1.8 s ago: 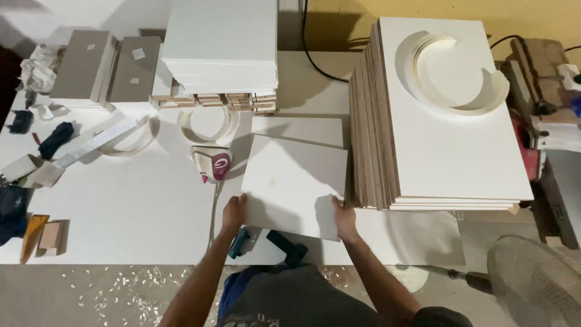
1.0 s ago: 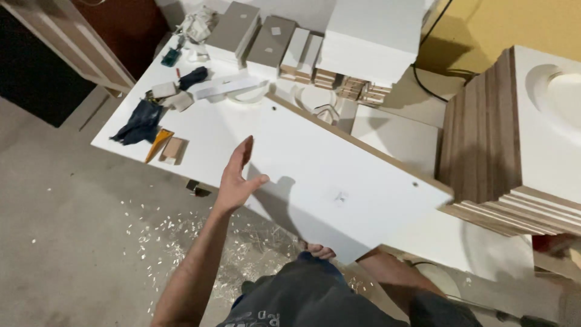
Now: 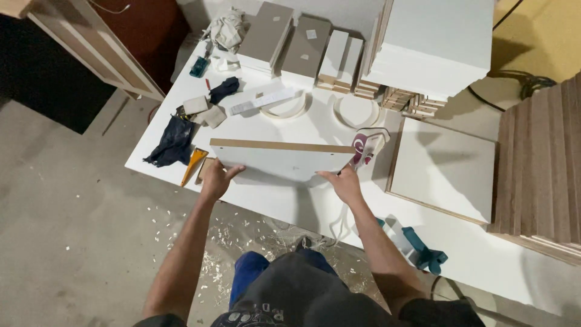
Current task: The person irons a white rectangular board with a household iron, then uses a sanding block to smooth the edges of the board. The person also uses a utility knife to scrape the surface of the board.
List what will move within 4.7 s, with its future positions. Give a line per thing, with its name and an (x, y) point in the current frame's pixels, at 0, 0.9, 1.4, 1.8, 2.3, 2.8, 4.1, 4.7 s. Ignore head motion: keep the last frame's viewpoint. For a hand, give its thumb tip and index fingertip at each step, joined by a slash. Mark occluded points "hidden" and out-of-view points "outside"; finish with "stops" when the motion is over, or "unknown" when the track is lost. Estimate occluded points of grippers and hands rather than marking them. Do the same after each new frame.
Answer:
white rectangular board: (281, 162) (284, 153) (276, 151) stops
white edge banding strip: hidden hidden hidden (291, 117) (291, 55) (304, 99) (273, 131) (271, 135)
left hand: (248, 167)/(234, 163) (222, 123)/(229, 124) (269, 115)/(270, 119) (274, 122)/(269, 120) (270, 69)/(270, 65) (245, 100)/(248, 96) (211, 123)/(209, 124) (208, 126)/(209, 128)
right hand: (314, 173)/(329, 160) (325, 155)/(337, 147) (334, 153)/(344, 146) (331, 161)/(346, 147) (382, 132)/(377, 128) (353, 104)/(357, 101) (340, 133)/(339, 133) (337, 136)/(337, 135)

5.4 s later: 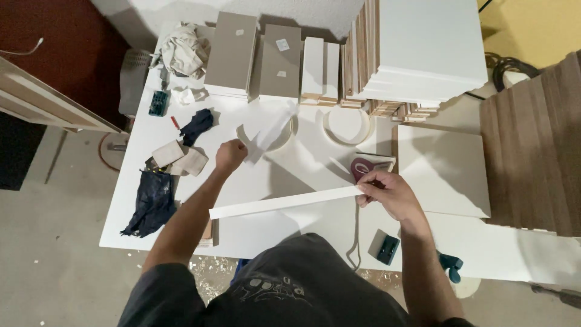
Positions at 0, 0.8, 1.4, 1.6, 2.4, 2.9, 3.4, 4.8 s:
white rectangular board: (286, 205) (286, 205) (286, 205) (286, 205) (286, 205) (306, 198) (302, 198) (292, 194)
white edge banding strip: (286, 202) hidden hidden hidden hidden (238, 204) (243, 206) (288, 195)
folded printed paper sheet: (270, 134) (290, 202) (307, 192) (312, 189) (299, 189) (309, 182) (303, 184) (304, 184)
purple and white iron: (370, 167) (370, 167) (370, 167) (370, 167) (370, 167) (370, 167) (378, 158) (368, 184)
left hand: (246, 151)/(243, 151) (241, 234)/(238, 229) (276, 207)/(277, 208) (282, 206)/(286, 206) (275, 206)/(281, 207) (313, 194)/(313, 197) (317, 195)/(317, 201) (282, 194)/(282, 186)
right hand: (360, 186)/(359, 183) (364, 181)/(363, 178) (365, 182)/(367, 177) (371, 183)/(370, 177) (363, 194)/(363, 195) (399, 193)/(388, 185) (364, 180)/(368, 178) (358, 180)/(381, 167)

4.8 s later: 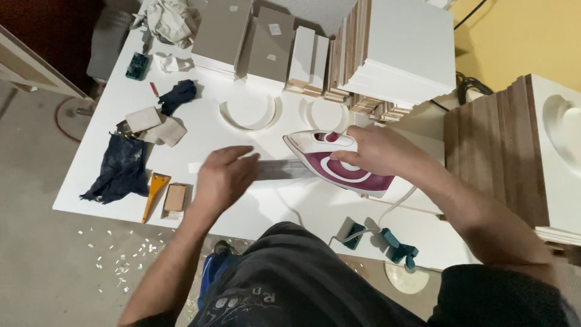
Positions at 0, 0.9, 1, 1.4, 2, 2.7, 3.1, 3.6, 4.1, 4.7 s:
white rectangular board: (272, 180) (272, 180) (272, 180) (272, 180) (272, 180) (272, 180) (272, 180) (272, 180) (263, 176) (257, 179)
white edge banding strip: (263, 168) (213, 170) (212, 170) (215, 168) (212, 170) (213, 168) (212, 168) (202, 168) stops
folded printed paper sheet: (277, 169) (260, 165) (260, 165) (260, 165) (260, 165) (260, 165) (260, 165) (260, 165) (260, 165) (238, 169)
purple and white iron: (340, 162) (272, 168) (287, 168) (357, 167) (309, 168) (292, 166) (354, 166) (311, 165) (278, 165) (226, 169)
left hand: (257, 167)/(258, 158) (202, 171)/(202, 166) (200, 170)/(200, 164) (201, 169)/(198, 163) (199, 172)/(198, 167) (198, 169)/(197, 164) (198, 171)/(195, 166) (192, 174)/(177, 166) (221, 180)/(217, 179) (205, 186)/(197, 186)
right hand: (332, 157)/(354, 149) (259, 162)/(288, 151) (275, 160)/(302, 148) (351, 161)/(372, 153) (302, 162)/(324, 153) (281, 160)/(306, 149) (350, 159)/(370, 154) (302, 160)/(325, 150) (265, 158)/(292, 148) (206, 162)/(237, 150)

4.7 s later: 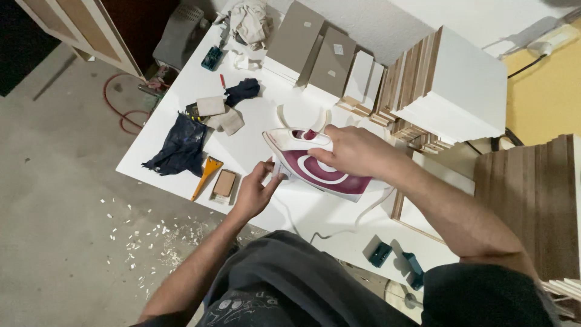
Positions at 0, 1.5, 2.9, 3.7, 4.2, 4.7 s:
folded printed paper sheet: (280, 169) (278, 168) (275, 170) (302, 170) (315, 173) (321, 174)
purple and white iron: (320, 162) (322, 163) (321, 163) (377, 176) (425, 187) (434, 188)
left hand: (283, 175)/(274, 173) (277, 171)/(273, 173) (274, 172)/(269, 174) (307, 174)/(303, 176) (301, 173)/(298, 175) (302, 172)/(299, 174)
right hand: (313, 151)/(333, 146) (317, 156)/(338, 152) (318, 156)/(337, 152) (374, 169)/(389, 165) (425, 179)/(433, 176) (433, 181)/(443, 178)

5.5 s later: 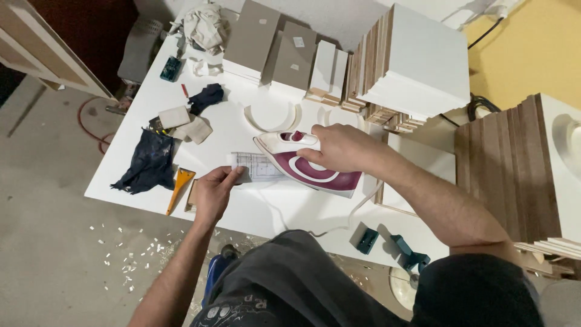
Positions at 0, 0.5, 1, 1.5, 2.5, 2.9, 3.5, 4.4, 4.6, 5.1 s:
white rectangular board: (268, 183) (258, 186) (279, 175) (279, 175) (279, 175) (279, 175) (286, 173) (244, 170) (280, 171) (281, 173)
folded printed paper sheet: (259, 167) (236, 175) (270, 169) (228, 111) (252, 136) stops
purple and white iron: (309, 162) (249, 158) (338, 164) (391, 173) (364, 171) stops
small wooden sanding block: (192, 193) (192, 193) (192, 193) (192, 193) (213, 184) (350, 211) (366, 160) (239, 158) (298, 155) (375, 162)
left hand: (241, 168)/(240, 171) (233, 175)/(231, 173) (230, 172)/(227, 174) (206, 137)/(202, 139) (221, 184)/(201, 180) (317, 230)/(306, 202) (258, 169)/(246, 159) (263, 172)/(251, 169) (264, 174)/(250, 166) (256, 170)/(242, 160)
right hand: (301, 151)/(321, 146) (240, 149)/(262, 140) (327, 161)/(352, 161) (381, 186)/(396, 197) (327, 212)/(327, 215) (337, 228)/(332, 199) (363, 172)/(363, 156) (243, 171)/(247, 150) (296, 173)/(302, 155) (372, 177)/(377, 153)

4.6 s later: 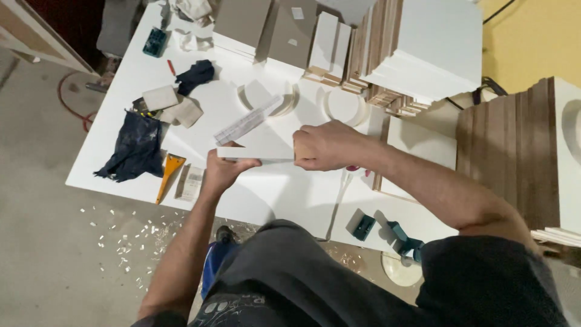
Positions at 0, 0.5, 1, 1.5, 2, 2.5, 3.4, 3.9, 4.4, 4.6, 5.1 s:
white rectangular board: (277, 159) (278, 160) (280, 161) (232, 153) (284, 157) (274, 161) (236, 153) (267, 157) (277, 159) (274, 160) (261, 159)
white edge banding strip: (272, 153) (272, 153) (272, 153) (272, 153) (272, 153) (272, 153) (272, 153) (272, 153) (272, 153) (273, 150) (261, 147)
small wooden sanding block: (298, 149) (374, 155) (332, 158) (231, 157) (312, 156) (385, 154) (233, 156) (289, 155) (373, 157) (373, 188) (367, 196)
left hand: (261, 165)/(245, 155) (252, 160)/(237, 150) (254, 161)/(240, 150) (251, 164)/(237, 155) (261, 162)/(246, 151) (245, 160)/(231, 150) (258, 164)/(248, 153) (255, 163)/(241, 153) (250, 162)/(236, 153) (248, 160)/(232, 153) (234, 159)/(220, 148)
right hand: (296, 167)/(302, 146) (375, 169)/(381, 143) (330, 170)/(332, 148) (232, 167)/(227, 138) (311, 169)/(310, 142) (387, 165)/(387, 142) (229, 170)/(234, 145) (289, 169)/(288, 144) (368, 171)/(371, 149) (370, 202)/(373, 182) (361, 198)/(366, 187)

